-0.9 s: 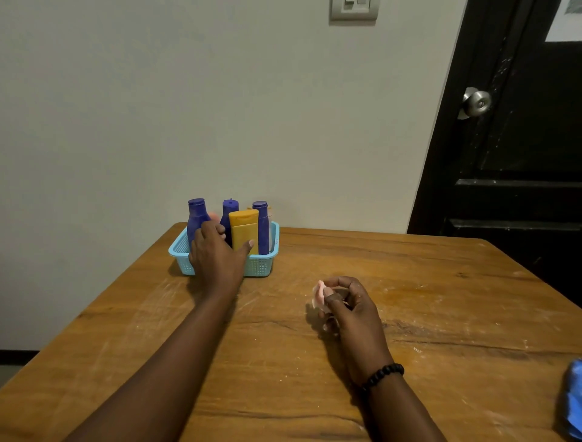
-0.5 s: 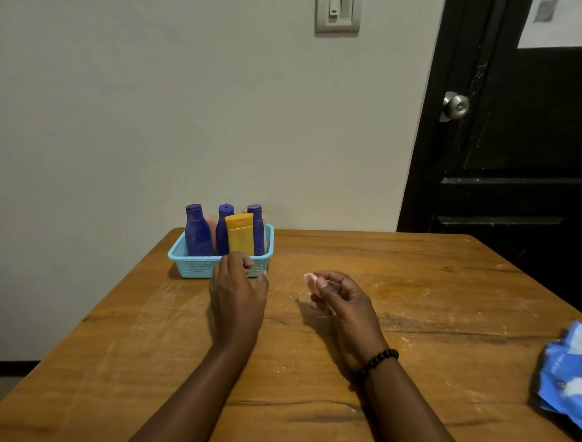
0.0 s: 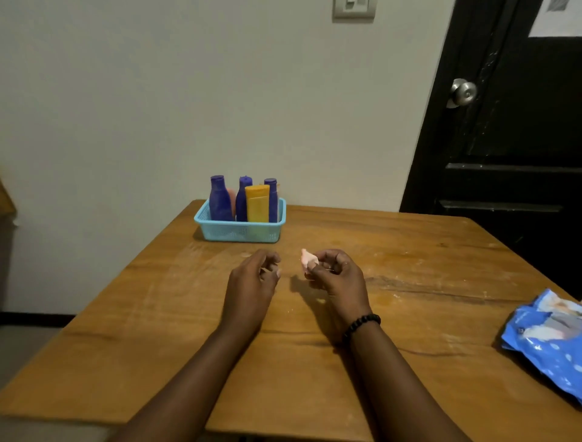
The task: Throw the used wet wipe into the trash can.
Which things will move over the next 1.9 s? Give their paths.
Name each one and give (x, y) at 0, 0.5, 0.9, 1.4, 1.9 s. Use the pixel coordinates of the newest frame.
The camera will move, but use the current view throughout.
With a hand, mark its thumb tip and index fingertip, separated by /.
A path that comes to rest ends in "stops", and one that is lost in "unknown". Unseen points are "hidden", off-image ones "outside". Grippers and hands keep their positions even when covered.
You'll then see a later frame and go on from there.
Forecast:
crumpled pale pink wet wipe: (309, 261) (211, 295) (103, 368) outside outside
left hand: (280, 267)/(283, 253) (213, 299)/(209, 288) (95, 379)/(99, 358) outside outside
right hand: (309, 265)/(314, 256) (222, 294)/(233, 280) (117, 352)/(119, 342) outside outside

